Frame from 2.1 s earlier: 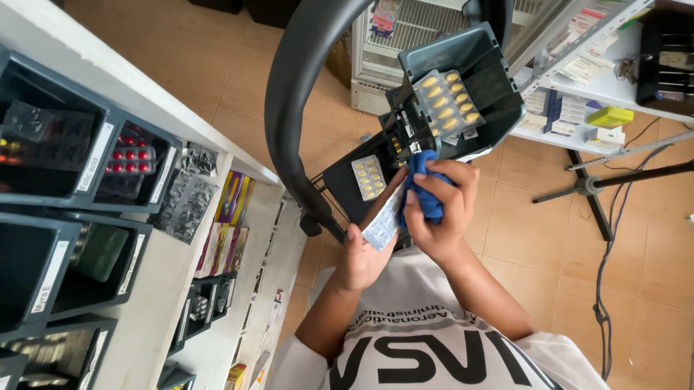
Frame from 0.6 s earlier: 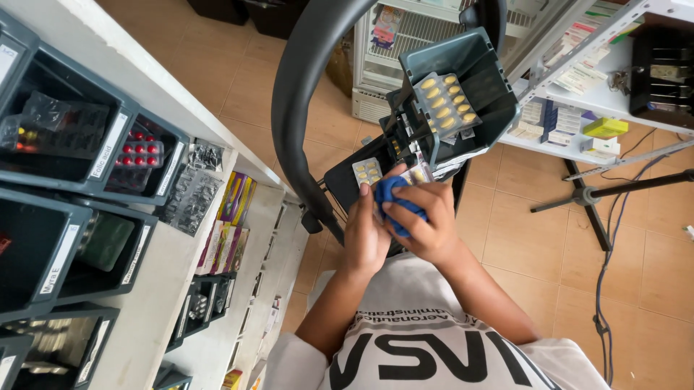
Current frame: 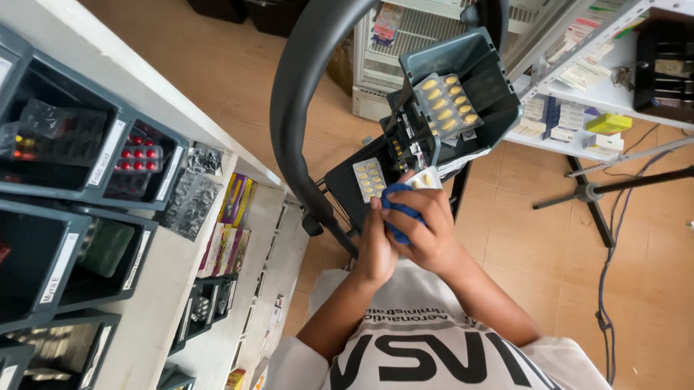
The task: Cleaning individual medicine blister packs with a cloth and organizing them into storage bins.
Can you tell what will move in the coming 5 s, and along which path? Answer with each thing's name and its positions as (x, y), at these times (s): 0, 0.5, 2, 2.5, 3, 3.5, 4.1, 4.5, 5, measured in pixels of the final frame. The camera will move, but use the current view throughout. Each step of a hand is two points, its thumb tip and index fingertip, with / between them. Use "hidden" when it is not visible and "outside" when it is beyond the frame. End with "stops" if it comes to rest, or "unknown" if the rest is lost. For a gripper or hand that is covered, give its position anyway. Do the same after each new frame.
blue cloth: (401, 212) (412, 214) (394, 200) (443, 185) (439, 219) (459, 247) (458, 197) (459, 203) (439, 217)
blister pack of yellow pills: (413, 190) (375, 178) (386, 183) (406, 214) (395, 177) (423, 183) (454, 96) (468, 105) (468, 105)
blister pack of yellow pills: (370, 179) (370, 179) (370, 179) (370, 179) hidden hidden hidden hidden (384, 193)
left hand: (370, 197)/(412, 176) (328, 176)/(362, 149) (346, 179)/(376, 160) (384, 208)/(412, 188) (355, 169)/(383, 159) (375, 149)/(383, 125) (383, 203)/(372, 161) (385, 202)/(371, 160) (370, 207)/(365, 151)
right hand: (383, 228)/(386, 212) (394, 227)/(401, 213) (384, 212)/(392, 205) (427, 183)/(445, 182) (429, 211)/(445, 190) (446, 238)/(446, 209) (448, 171)/(477, 111) (445, 184)/(459, 135) (449, 213)/(467, 197)

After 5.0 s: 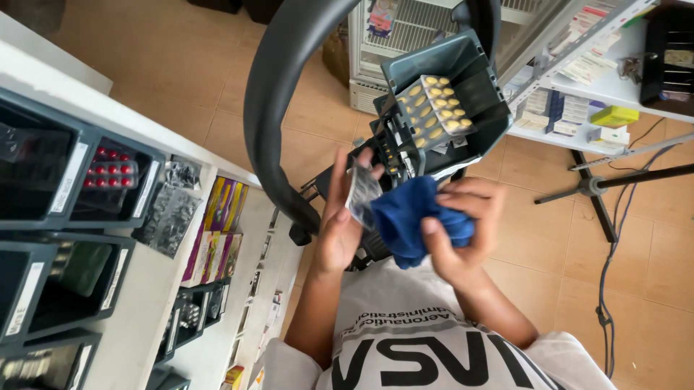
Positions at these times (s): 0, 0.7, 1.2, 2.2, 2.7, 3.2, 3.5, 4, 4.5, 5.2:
blue cloth: (418, 219) (369, 239) (415, 239) (376, 244) (384, 236) (384, 230) (404, 220) (416, 230) (431, 242) (442, 200)
blister pack of yellow pills: (363, 193) (383, 207) (379, 221) (364, 228) (361, 218) (358, 208) (384, 236) (387, 238) (381, 196) (434, 108)
left hand: (345, 210)/(344, 149) (326, 226)/(383, 171) (365, 212)/(376, 195) (317, 237)/(382, 176) (353, 227)/(402, 177) (319, 198)/(373, 163) (375, 220)/(403, 220) (375, 237)/(409, 201) (344, 171)/(390, 163) (379, 180)/(359, 141)
right hand: (427, 214)/(446, 197) (352, 251)/(359, 246) (433, 207)/(439, 194) (369, 245)/(373, 239) (376, 232)/(376, 227) (386, 227)/(392, 224) (403, 191)/(410, 191) (411, 211)/(422, 215) (416, 232)/(431, 206) (430, 181)/(436, 127)

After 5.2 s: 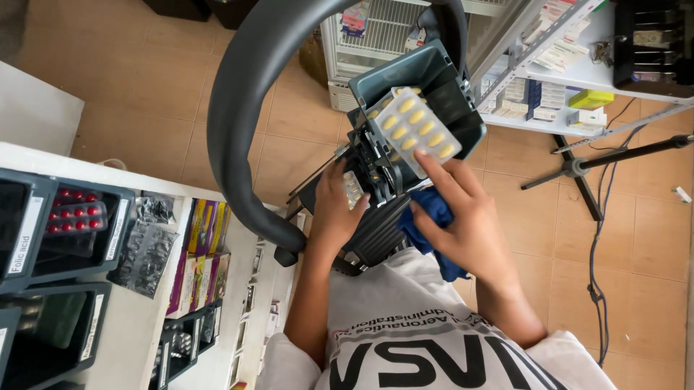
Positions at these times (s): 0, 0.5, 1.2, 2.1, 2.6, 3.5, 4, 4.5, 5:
blue cloth: (432, 227) (424, 229) (442, 221) (384, 267) (410, 291) (380, 270) (389, 289) (380, 288) (387, 310)
blister pack of yellow pills: (415, 132) (405, 133) (403, 126) stops
blister pack of yellow pills: (352, 190) (352, 194) (339, 184) (389, 248) (379, 264) (366, 308) (372, 337) (356, 324) (374, 277)
left hand: (368, 197)/(343, 160) (368, 222)/(354, 179) (365, 207)/(316, 162) (340, 298)/(395, 214) (371, 242)/(355, 205) (346, 298)/(379, 213) (356, 335)/(389, 226) (336, 346)/(381, 228) (347, 323)/(394, 221)
right hand: (418, 206)/(419, 153) (399, 203)/(401, 139) (439, 204)/(450, 186) (355, 284)/(363, 292) (421, 267)/(422, 246) (372, 265)/(375, 264) (369, 300)/(381, 301) (361, 300)/(377, 298) (362, 327)/(380, 329)

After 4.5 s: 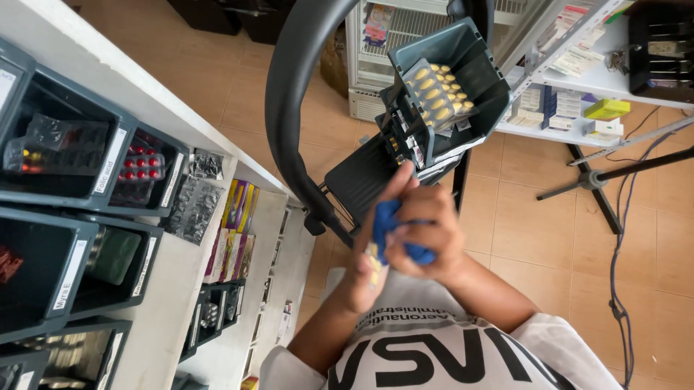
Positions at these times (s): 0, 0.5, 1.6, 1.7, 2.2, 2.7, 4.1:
blue cloth: (397, 233) (403, 257) (441, 236) (449, 222) (446, 186) (454, 172) (475, 169)
blister pack of yellow pills: (374, 260) (392, 215) (427, 144) (438, 124) (435, 98) stops
left hand: (357, 262)/(400, 175) (369, 239)/(414, 162) (465, 175)/(429, 99) (480, 156)/(450, 84) (422, 133)/(393, 83) (390, 164)/(364, 127) (404, 182)/(375, 153)
right hand: (377, 247)/(394, 238) (377, 275)/(396, 270) (455, 234)/(463, 176) (462, 212)/(474, 155) (435, 166)/(456, 113) (456, 159)/(469, 129) (476, 161)/(490, 145)

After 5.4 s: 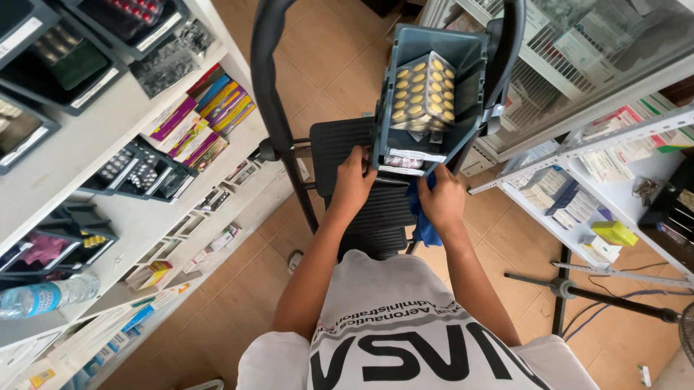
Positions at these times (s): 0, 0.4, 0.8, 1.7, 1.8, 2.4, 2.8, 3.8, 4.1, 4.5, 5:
blue cloth: (424, 213) (412, 225) (366, 252) (267, 253) (268, 251) (234, 240) (226, 238) (217, 233) (211, 229) (200, 215) (202, 198)
stack of gray-blue storage bins: (430, 104) (420, 112) (373, 138) (202, 198) (198, 202) (165, 215) (159, 213) (154, 208) (151, 208) (140, 208) (129, 212)
left hand: (376, 163)/(366, 158) (364, 181)/(357, 170) (307, 213)/(299, 194) (217, 260)/(209, 258) (218, 259)/(211, 261) (201, 251)/(189, 255) (187, 246)/(175, 252) (166, 228)/(159, 230) (163, 226)/(155, 225) (161, 232)/(133, 219) (152, 227)/(142, 222)
right hand: (421, 176)/(430, 170) (413, 193)/(422, 186) (370, 224)/(380, 221) (256, 241)/(262, 229) (254, 240)/(258, 228) (221, 231)/(218, 216) (213, 227)/(217, 217) (193, 205)/(195, 193) (190, 205)/(191, 195) (180, 182)/(183, 172) (168, 166)/(178, 154)

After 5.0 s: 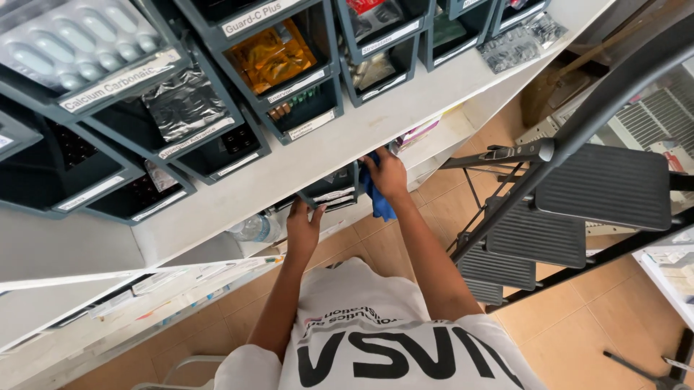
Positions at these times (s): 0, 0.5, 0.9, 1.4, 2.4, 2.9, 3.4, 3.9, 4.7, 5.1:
blue cloth: (377, 193) (381, 192) (383, 195) (378, 197) (354, 212) (340, 225) (332, 231) (302, 261) (256, 354) (154, 327)
stack of gray-blue storage bins: (331, 187) (337, 187) (338, 186) (338, 181) (329, 174) (325, 169) (325, 169) (325, 169) hidden hidden
clear water bottle with blue label: (255, 227) (255, 227) (255, 227) (255, 227) (255, 227) (255, 227) (255, 227) (258, 216) (224, 290) (71, 257)
left hand: (324, 206)/(314, 197) (332, 207)/(324, 200) (332, 199)/(323, 196) (327, 186)/(315, 183) (319, 174)/(314, 172) (331, 186)/(312, 163) (324, 202)/(310, 177) (298, 258)/(278, 268) outside/(201, 376) outside
right hand: (361, 156)/(369, 148) (365, 155)/(375, 147) (365, 160)/(374, 151) (363, 159)/(371, 150) (348, 173)/(360, 159) (330, 183)/(335, 171) (321, 191)/(320, 183) (270, 235)/(271, 199) (220, 348)/(220, 270) (104, 323)/(118, 245)

